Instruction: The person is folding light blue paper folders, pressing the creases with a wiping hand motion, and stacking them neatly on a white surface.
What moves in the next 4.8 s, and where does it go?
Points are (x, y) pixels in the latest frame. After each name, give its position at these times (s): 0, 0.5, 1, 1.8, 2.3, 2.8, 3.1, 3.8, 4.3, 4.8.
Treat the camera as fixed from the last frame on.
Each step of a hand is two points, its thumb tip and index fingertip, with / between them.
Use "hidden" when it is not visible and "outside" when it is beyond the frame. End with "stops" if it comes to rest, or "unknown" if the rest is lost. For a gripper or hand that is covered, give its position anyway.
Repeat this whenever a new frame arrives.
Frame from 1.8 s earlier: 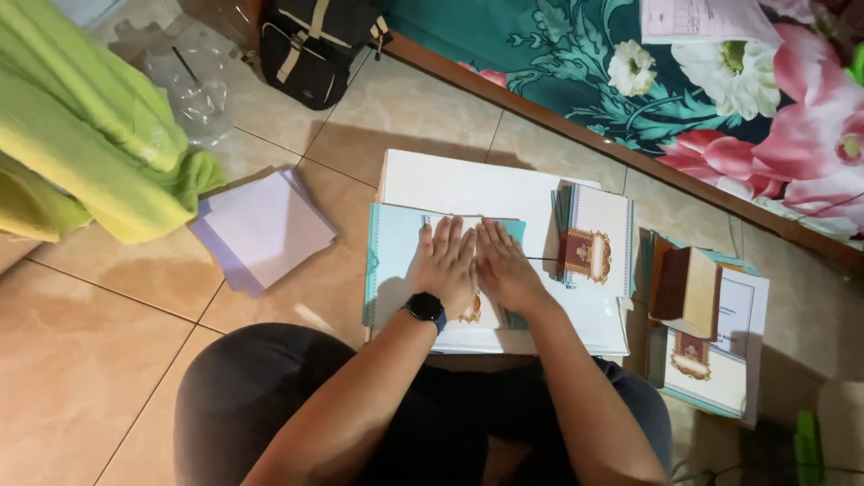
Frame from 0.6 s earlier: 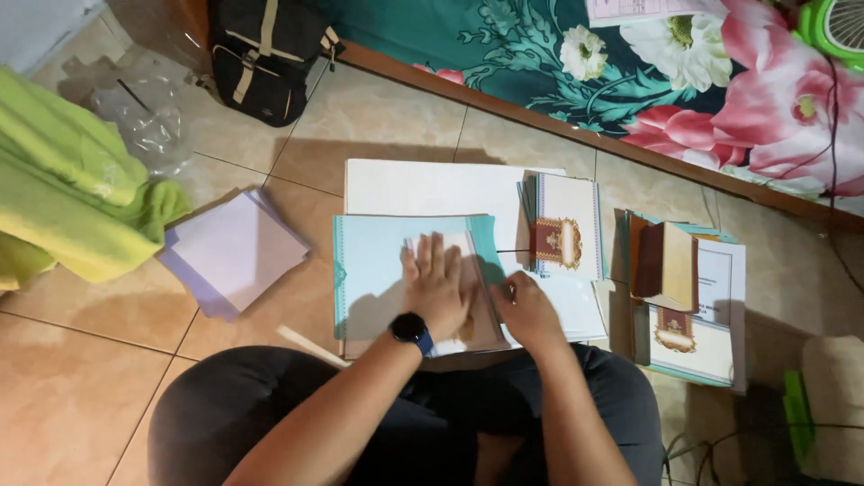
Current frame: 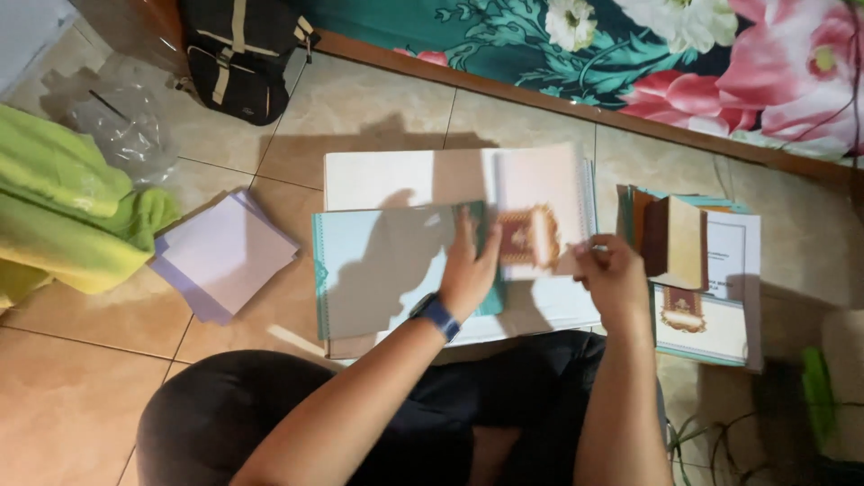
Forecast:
light blue paper folder with brown emblem: (537, 213) (571, 203) (554, 213) stops
left hand: (497, 231)/(467, 210) (548, 233)/(536, 204) (455, 291)/(461, 266) (445, 291)/(444, 255) (439, 281)/(432, 254) (427, 298)/(440, 261) (459, 264)/(458, 246) (425, 267)/(427, 223) (422, 260)/(423, 227) (428, 262)/(405, 218)
right hand: (581, 250)/(584, 246) (589, 229)/(611, 220) (480, 274)/(509, 248) (457, 282)/(450, 244) (467, 322)/(457, 282) (464, 293)/(492, 273) (480, 293)/(481, 271) (449, 318)/(438, 293) (431, 246)/(437, 210) (448, 313)/(456, 285)

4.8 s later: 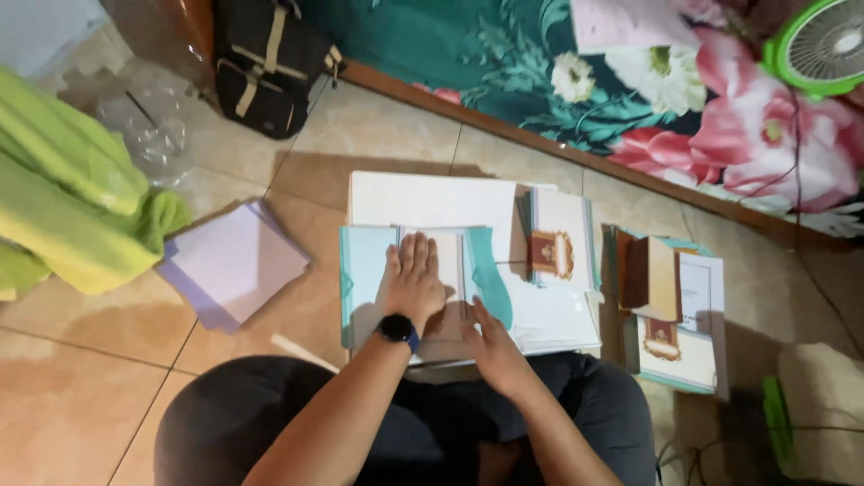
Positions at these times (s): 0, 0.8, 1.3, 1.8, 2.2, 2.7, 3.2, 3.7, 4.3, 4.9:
light blue paper folder with brown emblem: (431, 285) (587, 239) (562, 242) stops
light blue paper folder with brown emblem: hidden (423, 289) (423, 289) (409, 284) (394, 282) (400, 278) (406, 276) (425, 278) (417, 292) (418, 285)
left hand: (446, 283)/(427, 240) (559, 259)/(530, 235) (547, 275)/(531, 229) (452, 302)/(458, 278) (451, 299)/(448, 261) (453, 288)/(449, 258) (442, 284)/(449, 256) (481, 267)/(463, 241) (419, 277)/(422, 238) (432, 272)/(430, 241)
right hand: (468, 329)/(473, 304) (605, 266)/(621, 252) (599, 264)/(620, 247) (476, 305)/(498, 273) (473, 297)/(464, 278) (458, 289)/(456, 254) (471, 296)/(489, 286) (483, 312)/(476, 283) (456, 333)/(444, 297) (435, 311)/(440, 272)

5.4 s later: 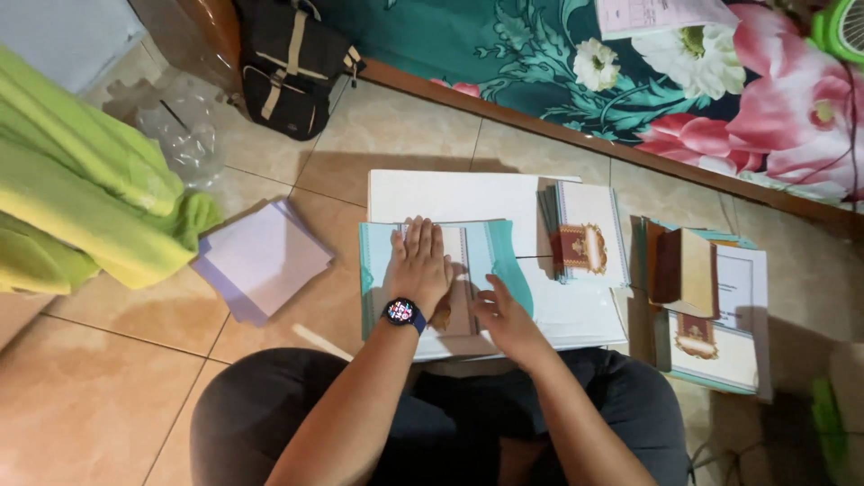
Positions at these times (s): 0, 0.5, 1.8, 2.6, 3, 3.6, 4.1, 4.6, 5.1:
light blue paper folder with brown emblem: (437, 281) (531, 233) (588, 232) stops
light blue paper folder with brown emblem: hidden (432, 278) (447, 275) (425, 272) (420, 270) (429, 274) (460, 268) (451, 272) (448, 272)
left hand: (447, 257)/(436, 227) (500, 256)/(462, 213) (489, 293)/(495, 260) (482, 283)/(473, 252) (478, 280)/(465, 245) (486, 269)/(474, 238) (447, 262)/(436, 240) (464, 269)/(454, 235) (459, 263)/(452, 230)
right hand: (477, 308)/(490, 278) (545, 282)/(546, 280) (505, 294)/(532, 265) (483, 255)/(481, 222) (496, 353)/(495, 308) (494, 303)/(497, 286) (478, 321)/(477, 288) (475, 302)/(474, 268) (471, 324)/(478, 278)

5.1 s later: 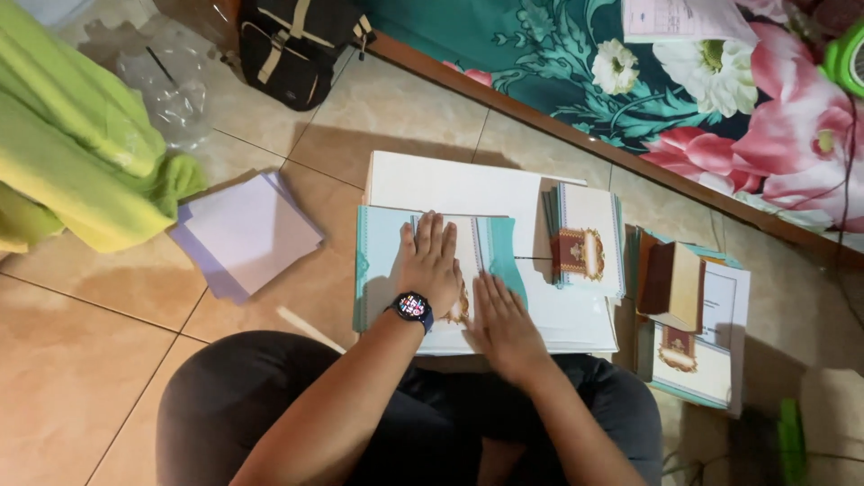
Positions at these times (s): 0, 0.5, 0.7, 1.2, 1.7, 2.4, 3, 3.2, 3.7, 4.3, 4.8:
light blue paper folder with brown emblem: (447, 270) (448, 272) (451, 271) (606, 232) (590, 239) stops
light blue paper folder with brown emblem: hidden hidden hidden (432, 278) (432, 278) (428, 275) (428, 273) (428, 271) (422, 270) (424, 264) (450, 271)
left hand: (458, 261)/(452, 226) (454, 261)/(447, 226) (451, 254)/(447, 220) (562, 259)/(553, 225) (581, 270)/(558, 233) (478, 305)/(487, 266) (479, 291)/(484, 255) (468, 300)/(489, 246) (485, 301)/(480, 260) (475, 287)/(470, 257) (497, 269)/(491, 247)
right hand: (467, 324)/(476, 278) (479, 295)/(492, 289) (476, 293)/(488, 287) (631, 273)/(637, 264) (609, 270)/(625, 262) (494, 296)/(523, 270) (497, 303)/(515, 269) (488, 304)/(494, 273) (494, 282)/(486, 246) (491, 338)/(490, 303) (510, 292)/(513, 288)

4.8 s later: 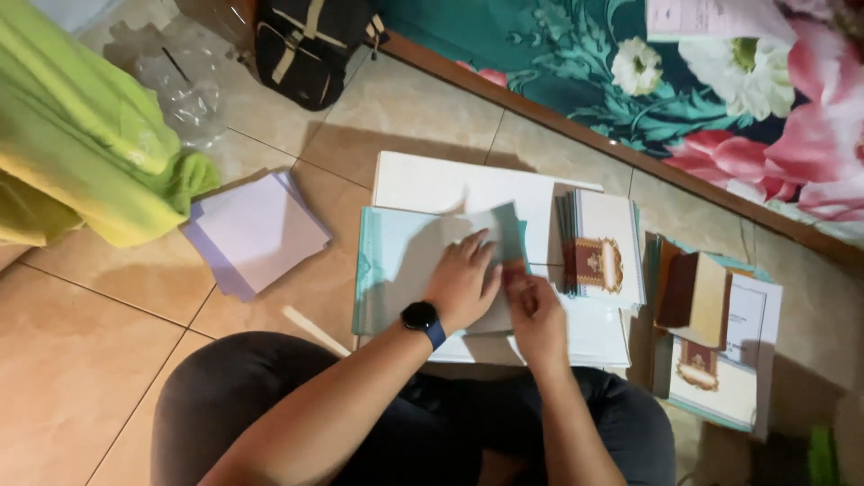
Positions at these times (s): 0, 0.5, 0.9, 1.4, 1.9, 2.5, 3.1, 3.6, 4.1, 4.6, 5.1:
light blue paper folder with brown emblem: (452, 270) (451, 266) (433, 270) (433, 268) (436, 271) (536, 221) (608, 236) (608, 245) stops
light blue paper folder with brown emblem: hidden hidden hidden hidden hidden (417, 273) (417, 273) (436, 274) (435, 271) stops
left hand: (498, 268)/(493, 246) (440, 265)/(424, 215) (455, 252)/(456, 216) (449, 254)/(449, 219) (448, 253)/(449, 220) (512, 242)/(475, 199) (596, 251)/(570, 214) (514, 279)/(516, 255) (489, 296)/(499, 251) (491, 287)/(487, 247) (485, 281)/(483, 246)
right hand: (513, 292)/(516, 288) (476, 315)/(477, 284) (471, 318)/(473, 278) (453, 279)/(460, 241) (470, 305)/(477, 299) (568, 282)/(568, 284) (641, 265)/(666, 270) (553, 275)/(574, 253) (506, 291)/(532, 261) (505, 279)/(499, 248) (500, 299)/(495, 262)

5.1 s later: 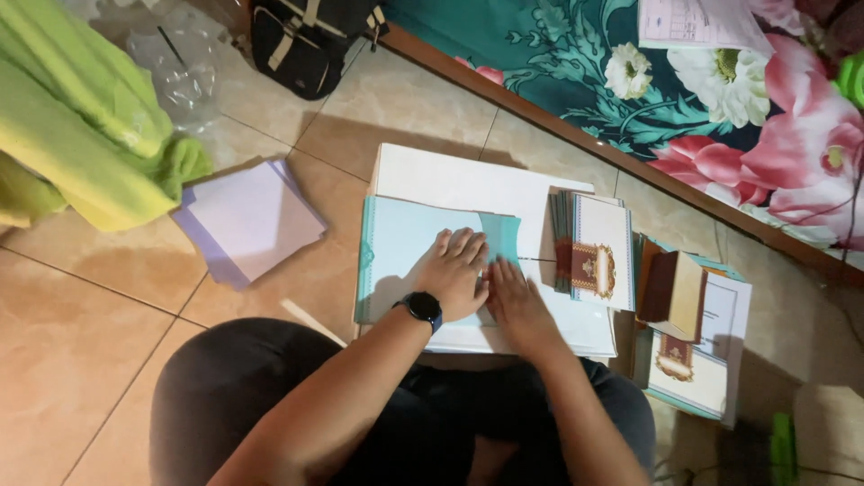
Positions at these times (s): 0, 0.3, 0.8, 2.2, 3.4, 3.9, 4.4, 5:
light blue paper folder with brown emblem: (427, 263) (427, 259) (453, 259) (447, 261) (572, 235) (596, 255) (603, 251) (603, 251)
left hand: (485, 281)/(483, 246) (481, 277)/(481, 245) (505, 255)/(494, 258) (458, 250)/(461, 213) (488, 254)/(481, 212) (581, 293)/(575, 255) (493, 273)/(504, 254) (483, 287)/(485, 249)
right hand: (496, 299)/(493, 263) (499, 318)/(507, 299) (520, 299)/(523, 276) (463, 244)/(465, 208) (591, 276)/(603, 271) (616, 290)/(630, 279) (516, 277)/(541, 267) (505, 306)/(497, 281)

